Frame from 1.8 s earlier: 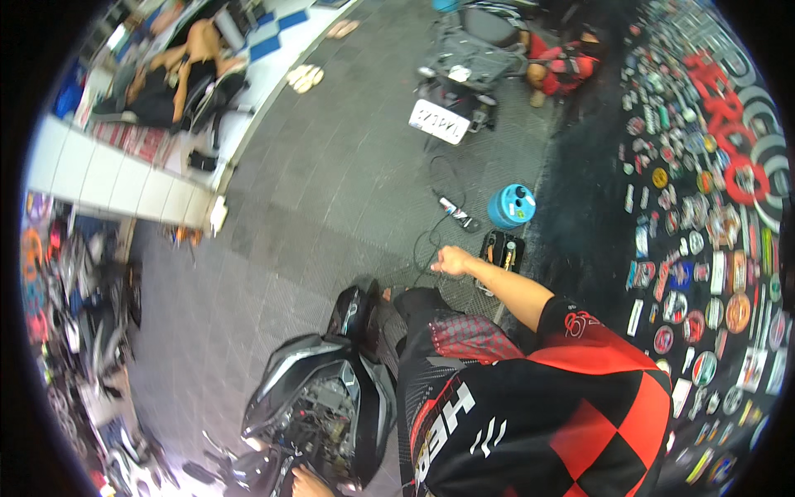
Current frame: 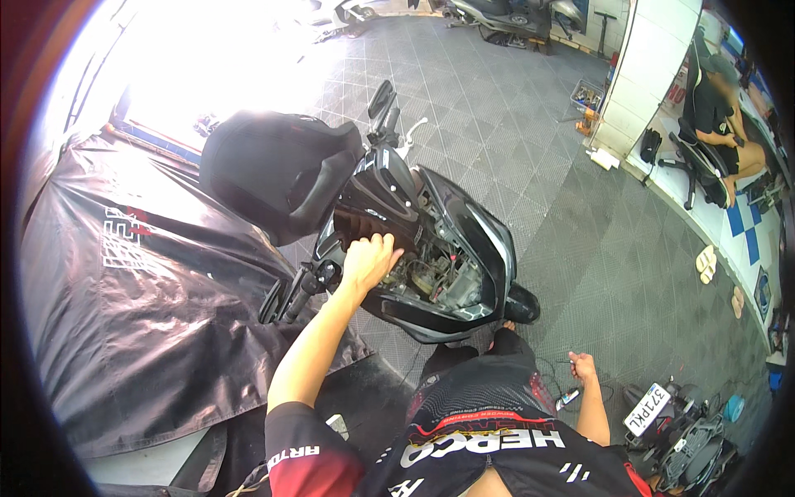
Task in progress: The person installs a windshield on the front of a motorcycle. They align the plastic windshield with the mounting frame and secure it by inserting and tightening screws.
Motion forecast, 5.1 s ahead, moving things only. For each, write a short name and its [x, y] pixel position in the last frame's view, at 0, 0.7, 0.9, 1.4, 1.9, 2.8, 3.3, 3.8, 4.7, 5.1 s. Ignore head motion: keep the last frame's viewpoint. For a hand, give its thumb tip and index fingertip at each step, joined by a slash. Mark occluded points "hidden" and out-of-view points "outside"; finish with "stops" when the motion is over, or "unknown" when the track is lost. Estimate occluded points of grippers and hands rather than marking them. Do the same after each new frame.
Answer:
small metal screwdriver with silver socket end: [570, 358] [558, 368] [551, 364] [528, 375] hidden hidden [507, 333] [398, 253] [385, 251] [381, 248]
left hand: [394, 247]/[384, 244] [397, 251]/[387, 247] [397, 253]/[386, 250] [408, 253]/[399, 253] [397, 250]/[392, 246] [398, 244]/[392, 240] [386, 353]/[394, 356] [386, 313]/[389, 317] [389, 295]/[400, 295] [379, 300]/[387, 303]
right hand: [569, 351]/[573, 361] [561, 358]/[566, 366] [556, 355]/[561, 362] [532, 367]/[534, 377] [477, 407]/[472, 414] [482, 411]/[474, 415] [507, 345]/[504, 343] [395, 256]/[400, 249] [390, 258]/[392, 248] [385, 262]/[388, 265]

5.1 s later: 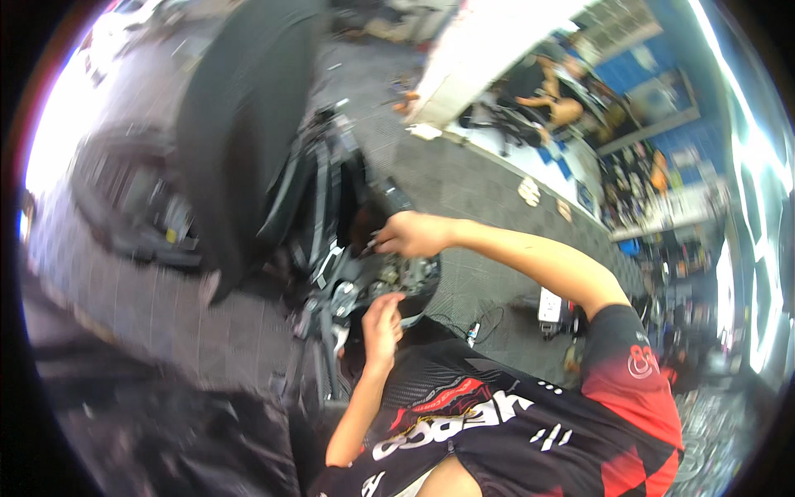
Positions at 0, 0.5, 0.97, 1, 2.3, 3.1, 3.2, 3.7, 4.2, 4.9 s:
small metal screwdriver with silver socket end: [374, 242] hidden hidden hidden [403, 236] [403, 235] [403, 235] [406, 240] [411, 235] [418, 227]
left hand: [395, 300]/[404, 299] [375, 252]/[391, 262] [359, 228]/[378, 227] [360, 228]/[379, 227] [361, 223]/[365, 245] [374, 231]/[384, 241] [374, 236]/[386, 238] [374, 239]/[390, 231] [382, 234]/[393, 233] [386, 231]/[399, 223]
right hand: [391, 254]/[388, 258] [389, 200]/[390, 208] [395, 235]/[406, 230] [397, 240]/[405, 231] [396, 248]/[402, 237] [401, 237]/[411, 226] [409, 230]/[420, 237] [406, 243]/[414, 238] [419, 244]/[418, 228] [426, 236]/[424, 227]

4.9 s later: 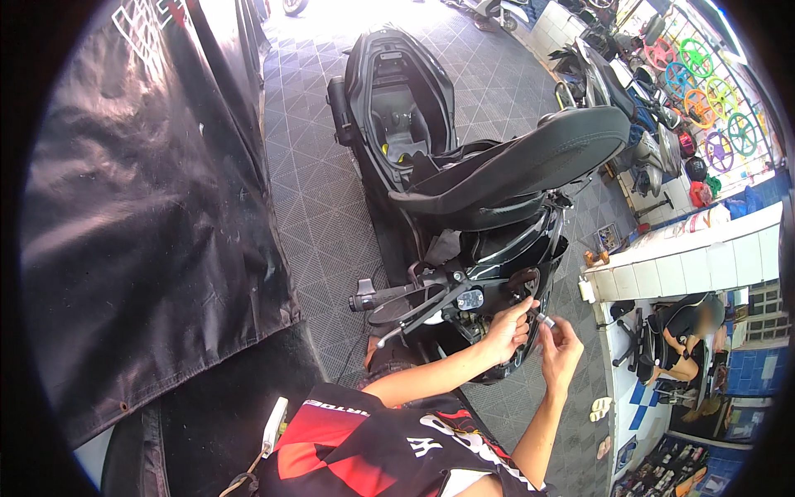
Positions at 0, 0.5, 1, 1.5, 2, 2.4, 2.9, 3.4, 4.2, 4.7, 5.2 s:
left hand: [526, 300]/[536, 305] [529, 301]/[538, 307] [526, 299]/[539, 308] [527, 304]/[537, 312] [532, 303]/[539, 311] [535, 302]/[539, 312] [536, 300]/[542, 311] [529, 303]/[535, 315] [515, 296]/[523, 307] [518, 297]/[516, 312] [522, 296]/[533, 306]
right hand: [544, 328]/[548, 322] [551, 320]/[551, 321] [546, 325]/[547, 326] [543, 329]/[548, 323] [545, 328]/[553, 316] [549, 327]/[552, 321] [545, 322]/[552, 319] [541, 326]/[546, 323] [527, 320]/[534, 318] [529, 321]/[536, 313] [534, 320]/[541, 318]

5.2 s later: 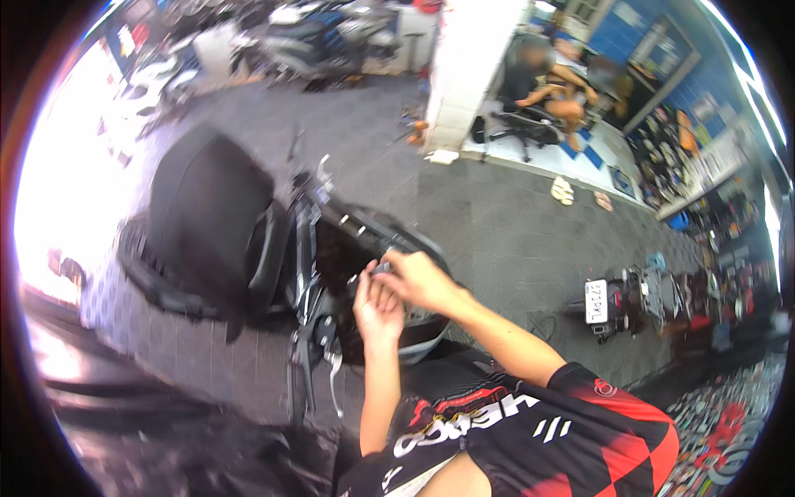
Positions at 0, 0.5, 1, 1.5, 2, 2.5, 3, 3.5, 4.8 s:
small metal screwdriver with silver socket end: [383, 267] [390, 266] [375, 268] [473, 275] [525, 264] [560, 256] [490, 163] [432, 175] [391, 228]
left hand: [358, 272]/[373, 267] [364, 271]/[379, 263] [363, 283]/[352, 270] [457, 314]/[448, 319] [519, 287]/[520, 294] [529, 228]/[536, 236] [472, 156]/[475, 158] [434, 175]/[438, 171] [387, 223]/[396, 225]
right hand: [383, 276]/[387, 265] [387, 274]/[382, 261] [377, 275]/[376, 263] [464, 281]/[465, 288] [581, 270]/[575, 273] [554, 242]/[551, 248] [482, 157]/[483, 164] [420, 171]/[422, 170] [376, 242]/[387, 236]

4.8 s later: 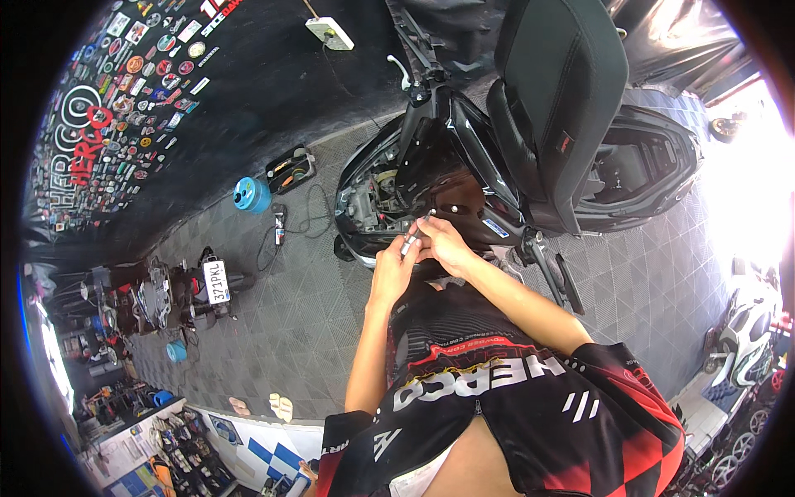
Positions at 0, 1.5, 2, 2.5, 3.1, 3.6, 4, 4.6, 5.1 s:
small metal screwdriver with silver socket end: [411, 241] [415, 219] [418, 222] [414, 224] [408, 224] hidden hidden hidden hidden
left hand: [416, 241]/[409, 249] [422, 219]/[407, 227] [423, 222]/[406, 220] [420, 225]/[407, 238] [414, 220]/[400, 235] [411, 218]/[405, 233] [412, 214]/[409, 236] [412, 223]/[406, 237] [414, 215]/[399, 226]
right hand: [421, 218]/[413, 231] [433, 202]/[427, 211] [431, 202]/[424, 208] [434, 201]/[422, 208] [430, 205]/[420, 207] [426, 207]/[415, 215] [431, 195]/[422, 199] [427, 201]/[420, 206] [432, 200]/[429, 209]

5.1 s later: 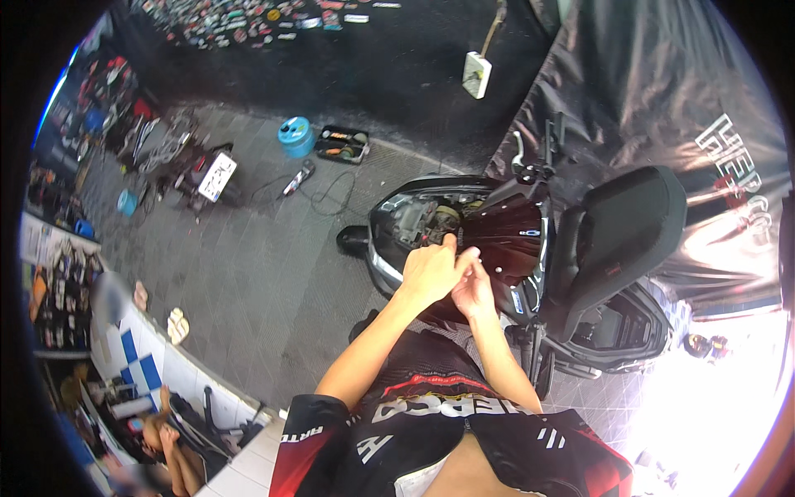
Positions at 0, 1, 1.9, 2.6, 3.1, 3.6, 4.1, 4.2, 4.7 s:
left hand: [470, 252]/[448, 253] [466, 252]/[444, 267] [470, 254]/[451, 267] [467, 264]/[451, 266] [468, 261]/[450, 264] [478, 256]/[453, 261] [466, 257]/[473, 248] [472, 259]/[479, 249] [481, 262]/[484, 255]

